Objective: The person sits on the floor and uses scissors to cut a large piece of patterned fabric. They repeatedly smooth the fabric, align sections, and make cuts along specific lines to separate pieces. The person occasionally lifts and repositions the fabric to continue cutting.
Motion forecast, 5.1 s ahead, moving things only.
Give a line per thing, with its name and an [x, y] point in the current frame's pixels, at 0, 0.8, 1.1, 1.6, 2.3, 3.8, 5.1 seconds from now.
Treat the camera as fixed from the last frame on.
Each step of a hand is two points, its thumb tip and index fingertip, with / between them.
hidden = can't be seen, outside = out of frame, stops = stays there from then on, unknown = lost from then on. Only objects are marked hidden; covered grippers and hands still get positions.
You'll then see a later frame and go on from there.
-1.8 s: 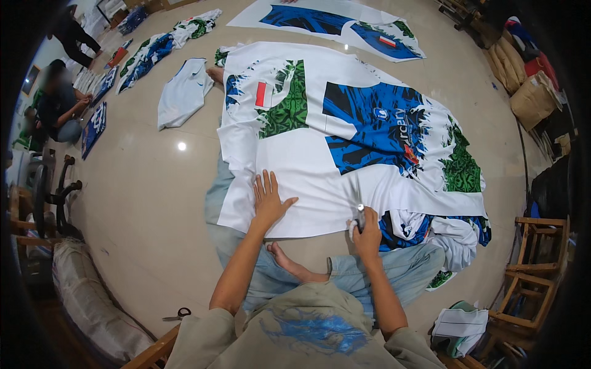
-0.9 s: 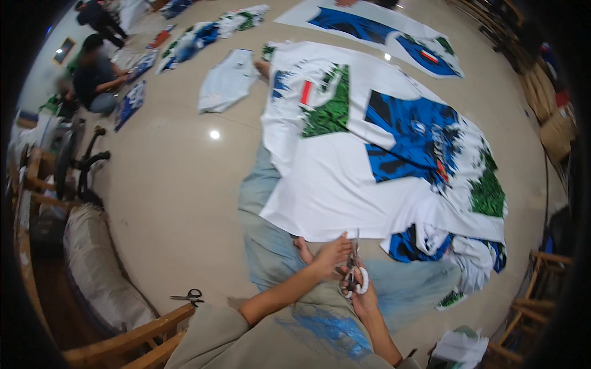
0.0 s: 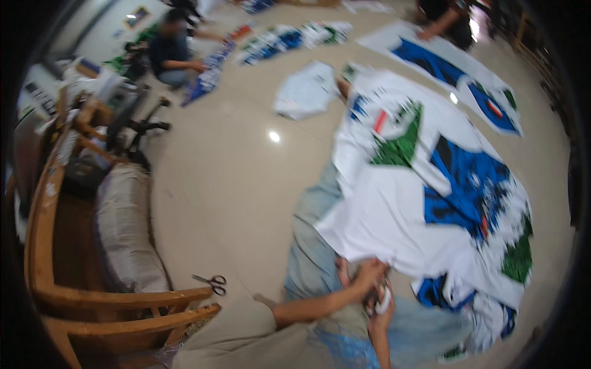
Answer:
white-handled scissors: [383, 290] [384, 278] [387, 275] [389, 265] [390, 249] [406, 207] [437, 282]
large white fabric with blue and green print: [429, 189] [428, 201] [428, 202] [427, 201] [426, 200] [425, 199] [441, 204]
left hand: [384, 262]/[383, 269] [379, 264]/[377, 269] [377, 267]/[375, 272] [369, 270]/[366, 268] [365, 273]/[363, 271] [365, 277]/[364, 272] [366, 269]/[361, 237]
right hand: [379, 290]/[385, 279] [378, 283]/[384, 274] [380, 278]/[387, 270] [382, 270]/[391, 260] [385, 253]/[392, 244] [398, 212]/[405, 203] [426, 292]/[442, 283]

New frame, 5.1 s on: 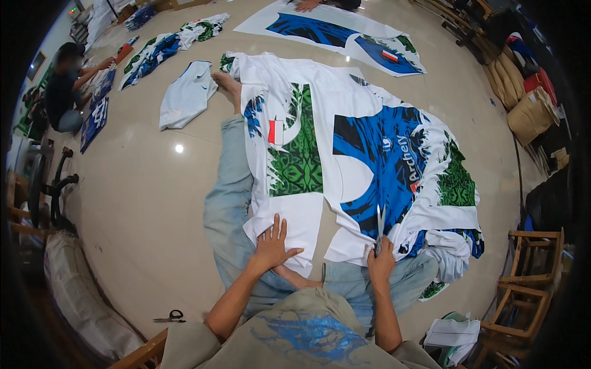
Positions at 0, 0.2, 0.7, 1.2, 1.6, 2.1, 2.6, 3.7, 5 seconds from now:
white-handled scissors: [380, 235] [381, 225] [361, 209] [331, 255] [327, 238] [326, 239] [325, 228] [327, 212] [388, 169]
large white fabric with blue and green print: [351, 161] [352, 165] [351, 173] [348, 178] [349, 178] [349, 177] [348, 174] hidden [353, 165]
left hand: [301, 248]/[283, 220] [309, 246]/[295, 218] [304, 230]/[283, 194] [309, 224]/[285, 194] stops
right hand: [372, 249]/[385, 234] [370, 239]/[383, 224] [358, 225]/[369, 207] [329, 263]/[332, 250] [322, 245]/[328, 232] [322, 245]/[327, 232] [322, 236]/[326, 222] [320, 219]/[325, 206] [378, 186]/[390, 171]

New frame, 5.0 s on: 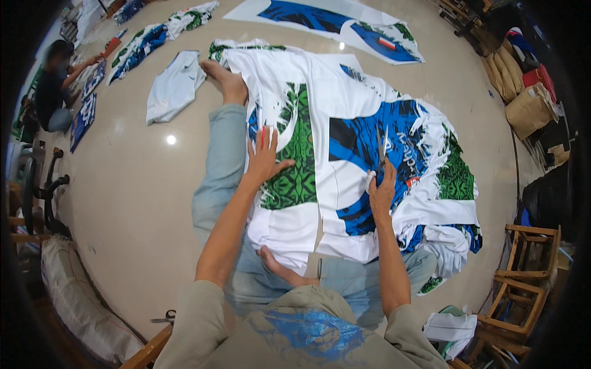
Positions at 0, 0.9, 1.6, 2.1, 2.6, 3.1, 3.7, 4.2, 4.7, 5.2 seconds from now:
white-handled scissors: [383, 161] [365, 153] [333, 248] [331, 234] [331, 233] [329, 222] [327, 212] [327, 204] [327, 197] [323, 196]
large white fabric with blue and green print: [346, 157] [351, 164] [352, 173] [353, 175] hidden hidden hidden [350, 173] [351, 169] [351, 167]
left hand: [290, 164]/[269, 133] [296, 149]/[281, 124] [314, 225]/[291, 190] [315, 226]/[289, 191] unknown
right hand: [373, 178]/[385, 162] [364, 168]/[374, 153] [333, 257]/[333, 244] [325, 243]/[328, 229] [326, 240]/[329, 227] [324, 233]/[327, 219] [321, 221]/[325, 208] [320, 212]/[324, 200] [320, 205]/[324, 194] [317, 202]/[322, 189]

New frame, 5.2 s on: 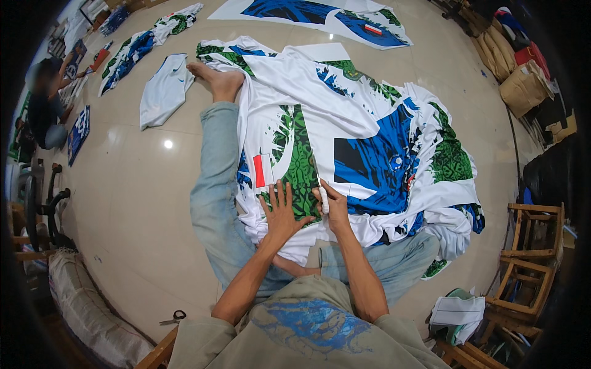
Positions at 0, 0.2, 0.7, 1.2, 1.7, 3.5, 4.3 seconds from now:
white-handled scissors: [320, 184] [322, 176] [320, 166] [318, 159] [316, 151] [374, 158] [360, 135]
right hand: [315, 191]/[320, 179] [315, 184]/[319, 173] [313, 174]/[317, 164] [312, 165]/[315, 156] [308, 155]/[312, 148] [372, 174]/[382, 157] [358, 150]/[367, 132]

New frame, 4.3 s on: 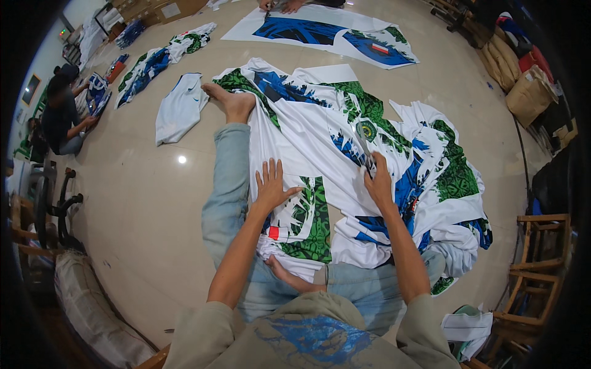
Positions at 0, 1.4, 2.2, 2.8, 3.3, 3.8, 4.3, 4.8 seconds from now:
white-handled scissors: [368, 157] [339, 233] [325, 213] [325, 211] [324, 198] [324, 186] [321, 175] [320, 165]
left hand: [300, 191]/[277, 161] [308, 199]/[291, 170] unknown
right hand: [366, 172]/[374, 154] [337, 237]/[346, 220] [320, 220]/[326, 207] [319, 217]/[326, 204] [318, 205]/[324, 195] [318, 193]/[322, 184] [317, 180]/[320, 172] [312, 169]/[318, 162]

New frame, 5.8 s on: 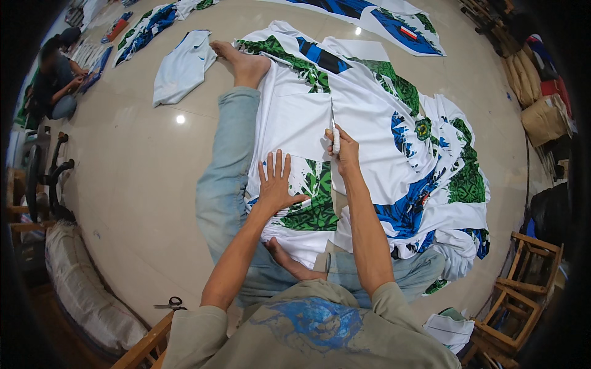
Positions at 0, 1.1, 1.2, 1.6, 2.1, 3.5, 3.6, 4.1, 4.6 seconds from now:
white-handled scissors: [334, 128] [405, 223] [403, 201] [381, 113] [447, 184] [388, 137] [389, 149] [393, 84] [400, 209]
large white fabric with blue and green print: [364, 154] [378, 164] [381, 164] [369, 161] [376, 174] [369, 160] [369, 160] [368, 155] [375, 156]
left hand: [307, 199]/[286, 154] [319, 250]/[300, 219] [318, 218]/[303, 190] [315, 178]/[298, 152] [290, 203]/[278, 184] [323, 123]/[319, 97] [317, 137]/[310, 110] [330, 88]/[316, 64] [313, 162]/[303, 131]
right hand: [328, 133]/[332, 125] [395, 226]/[408, 214] [388, 201]/[404, 188] [385, 122]/[395, 110] [437, 191]/[450, 182] [385, 149]/[399, 131] [384, 163]/[399, 146] [393, 96]/[400, 82] [392, 222]/[405, 208]

